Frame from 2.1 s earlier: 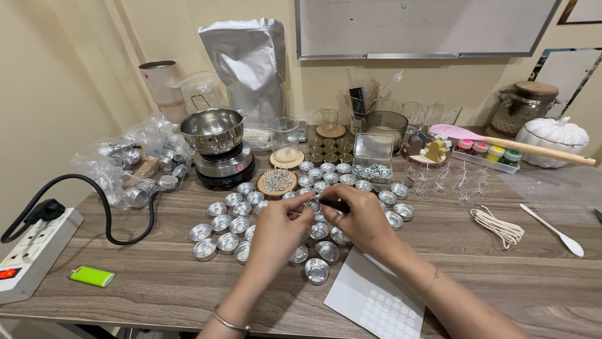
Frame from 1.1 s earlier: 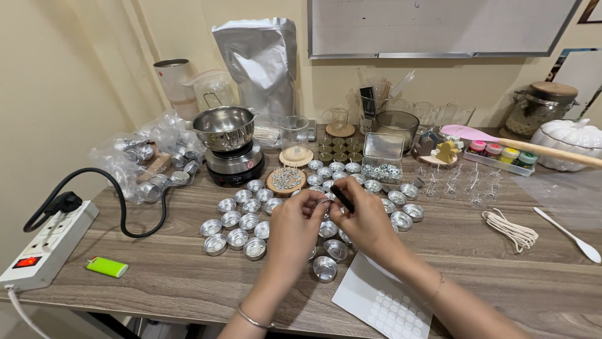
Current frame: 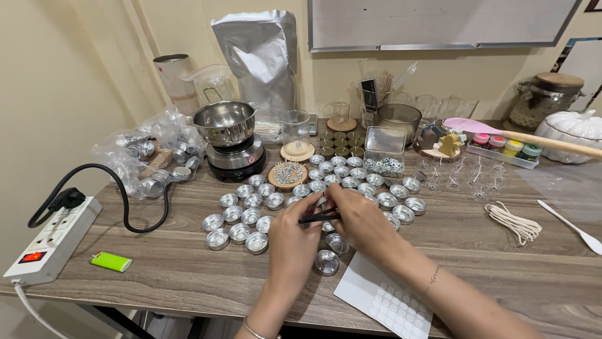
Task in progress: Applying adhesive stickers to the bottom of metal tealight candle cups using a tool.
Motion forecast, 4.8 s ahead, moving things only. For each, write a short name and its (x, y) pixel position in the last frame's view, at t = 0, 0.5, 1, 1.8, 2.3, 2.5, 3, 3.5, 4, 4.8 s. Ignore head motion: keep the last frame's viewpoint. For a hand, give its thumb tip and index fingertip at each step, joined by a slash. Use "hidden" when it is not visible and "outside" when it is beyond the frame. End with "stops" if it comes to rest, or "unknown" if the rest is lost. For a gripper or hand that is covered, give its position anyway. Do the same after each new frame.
black tweezers: (319, 218) (355, 199) (372, 184) (318, 241) (389, 209) (399, 225) (349, 239) (368, 236) (368, 240) (423, 237)
white sheet of adhesive dots: (386, 292) (386, 292) (386, 292) (386, 292) (386, 292) (386, 292) (386, 292) (386, 292) (386, 292) (400, 298)
metal tealight cup: (321, 202) (306, 238) (303, 274) (299, 266) (306, 265) stops
metal tealight cup: (337, 243) (337, 243) (337, 243) (337, 243) (337, 243) (337, 243) (337, 243) (337, 230) (337, 231) hidden
left hand: (320, 217)/(318, 196) (300, 231)/(299, 217) (310, 293)/(303, 254) (316, 283)/(301, 250) (314, 284)/(308, 239) (325, 282)/(309, 233) (328, 246)/(323, 228) (350, 253)/(334, 212) (354, 259)/(333, 197) (381, 305)/(378, 262)
right hand: (333, 217)/(333, 201) (333, 211)/(338, 206) (363, 188)/(355, 209) (314, 260)/(317, 261) (379, 216)/(367, 223) (389, 228)/(377, 234) (352, 257)/(341, 247) (347, 243)/(343, 236) (349, 246)/(345, 240) (421, 228)/(406, 245)

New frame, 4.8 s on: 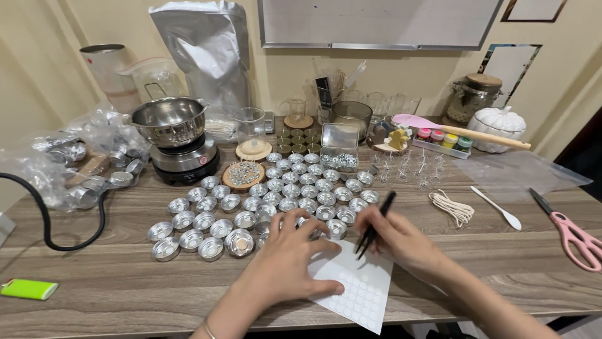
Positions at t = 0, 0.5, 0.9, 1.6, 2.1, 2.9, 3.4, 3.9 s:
black tweezers: (375, 224) (390, 244) (388, 242) (338, 203) (324, 211) (360, 203) (371, 233) (369, 232)
white sheet of adhesive dots: (355, 284) (354, 280) (355, 282) (345, 275) (345, 275) (345, 275) (345, 275) (360, 287)
metal tealight cup: (287, 262) (287, 262) (287, 262) (287, 262) (287, 262) (287, 262) (306, 251) (333, 263)
left hand: (337, 293)/(335, 251) (367, 315)/(350, 258) (365, 313)/(351, 258) (313, 256)/(294, 225) (307, 259)/(292, 233) (293, 255)/(285, 237) (304, 270)/(297, 262) (339, 275)/(329, 236)
right hand: (373, 216)/(360, 233) (381, 254)/(376, 249) (380, 251)/(374, 246) (327, 209)/(325, 209) (310, 220)/(310, 220) (344, 214)/(342, 204) (359, 245)/(358, 236) (358, 245)/(359, 237)

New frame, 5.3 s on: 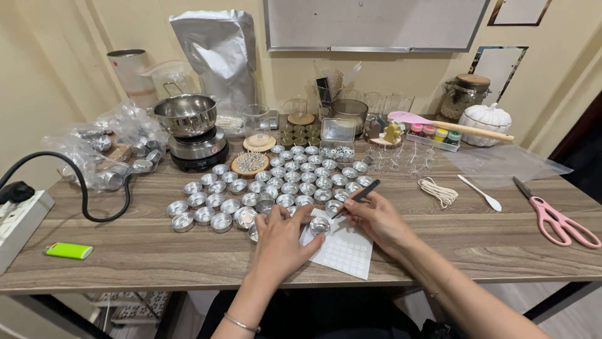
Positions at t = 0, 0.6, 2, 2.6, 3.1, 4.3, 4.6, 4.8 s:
black tweezers: (357, 199) (341, 200) (384, 219) (347, 216) (352, 218) (294, 203) (290, 208) (287, 209)
metal tealight cup: (255, 233) (255, 233) (255, 233) (274, 242) (268, 237) stops
metal tealight cup: (320, 227) (319, 227) (316, 209) (285, 212) stops
left hand: (324, 240)/(309, 207) (324, 238)/(308, 205) (316, 214)/(313, 199) (277, 258)/(274, 246) (339, 271)/(321, 241) (285, 249)/(267, 224) stops
right hand: (349, 203)/(349, 201) (328, 211)/(331, 206) (378, 228)/(373, 221) (339, 228)/(336, 220) (347, 227)/(344, 219) (285, 212)/(289, 207) (282, 219)/(286, 213) (278, 224)/(283, 213)

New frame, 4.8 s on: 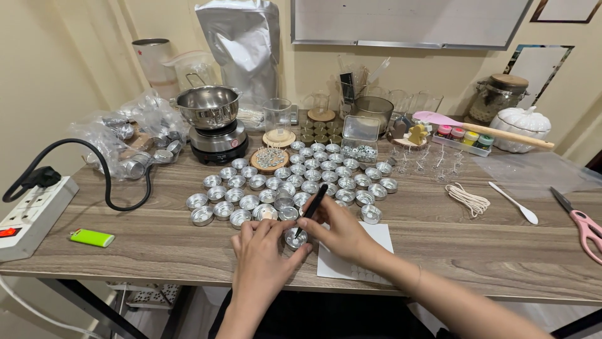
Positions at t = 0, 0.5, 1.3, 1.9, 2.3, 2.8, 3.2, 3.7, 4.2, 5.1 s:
black tweezers: (311, 210) (366, 194) (388, 200) (388, 219) (382, 221) (380, 218) (376, 206) (372, 209) (380, 205) (372, 212)
metal tealight cup: hidden hidden (292, 212) (342, 236) (350, 234) (347, 231) (346, 232) (347, 231) (318, 231) hidden
left hand: (307, 251)/(290, 223) (301, 231)/(283, 202) (298, 219)/(287, 198) (344, 249)/(334, 224) (354, 254)/(329, 224) (358, 259)/(328, 224) (357, 248)/(334, 223) (354, 245)/(335, 221) (323, 244)/(307, 220) (286, 214)/(278, 215)
right hand: (301, 225)/(306, 214) (354, 206)/(356, 198) (379, 207)/(379, 201) (382, 228)/(376, 220) (373, 230)/(371, 223) (373, 221)/(370, 220) (369, 209)/(367, 209) (361, 219)/(365, 211) (369, 212)/(373, 204) (361, 221)/(363, 211)

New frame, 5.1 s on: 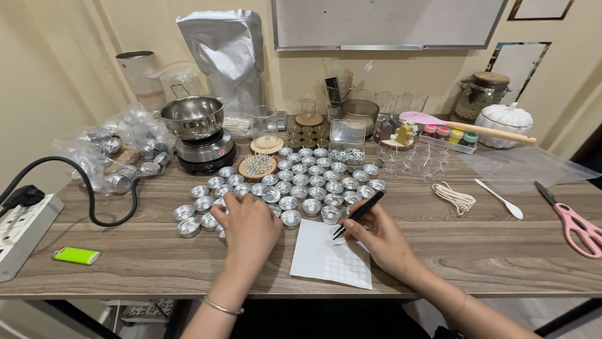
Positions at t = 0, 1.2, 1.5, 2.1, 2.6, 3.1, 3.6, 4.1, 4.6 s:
black tweezers: (358, 215) (362, 226) (363, 222) (360, 204) (347, 210) (356, 207) (358, 206) (363, 205) (345, 224)
metal tealight cup: (274, 211) (324, 234) (323, 234) (324, 234) (323, 235) (276, 212) hidden hidden hidden
metal tealight cup: (271, 195) (271, 195) (271, 195) (271, 195) (271, 195) (271, 195) (269, 196) (306, 202) (323, 227)
left hand: (273, 222)/(265, 223) (332, 246)/(311, 215) (331, 247)/(310, 216) (332, 249)/(311, 216) (332, 248)/(309, 215) (289, 221)/(265, 189) (268, 190)/(253, 186) (296, 194)/(296, 198) (319, 242)/(315, 217)
right hand: (348, 224)/(350, 214) (355, 233)/(353, 226) (355, 229)/(353, 223) (352, 208)/(352, 208) (335, 219)/(339, 213) (342, 216)/(345, 211) (345, 213)/(347, 207) (351, 210)/(354, 204) (338, 234)/(337, 227)

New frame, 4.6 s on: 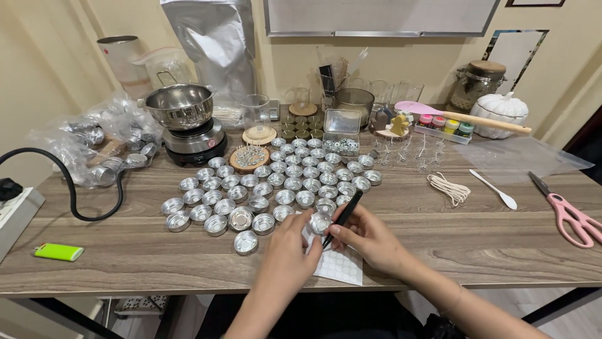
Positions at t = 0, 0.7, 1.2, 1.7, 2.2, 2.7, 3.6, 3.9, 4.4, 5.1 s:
black tweezers: (342, 218) (353, 202) (354, 202) (348, 204) (370, 194) (365, 196) (364, 193) (319, 188) (309, 168) (317, 174)
metal tealight cup: (320, 223) (319, 222) (322, 223) (318, 226) (263, 197) hidden hidden hidden hidden hidden
metal tealight cup with tan spot: (240, 218) (240, 218) (240, 218) (240, 218) (243, 218) (246, 217) (269, 230) (296, 214) (288, 173) (291, 179)
left hand: (316, 238)/(311, 212) (319, 237)/(309, 211) (320, 237)/(310, 213) (319, 239)/(313, 222) (264, 203)/(260, 192) (244, 220)/(235, 206) (260, 249)/(270, 234) (283, 228)/(287, 215) (299, 188)/(286, 161) (302, 193)/(289, 163)
right hand: (335, 229)/(334, 222) (344, 208)/(341, 207) (345, 206)/(344, 203) (337, 215)/(340, 207) (357, 198)/(359, 193) (352, 201)/(353, 195) (351, 200)/(352, 194) (308, 201)/(302, 198) (295, 172)/(296, 168) (298, 174)/(299, 172)

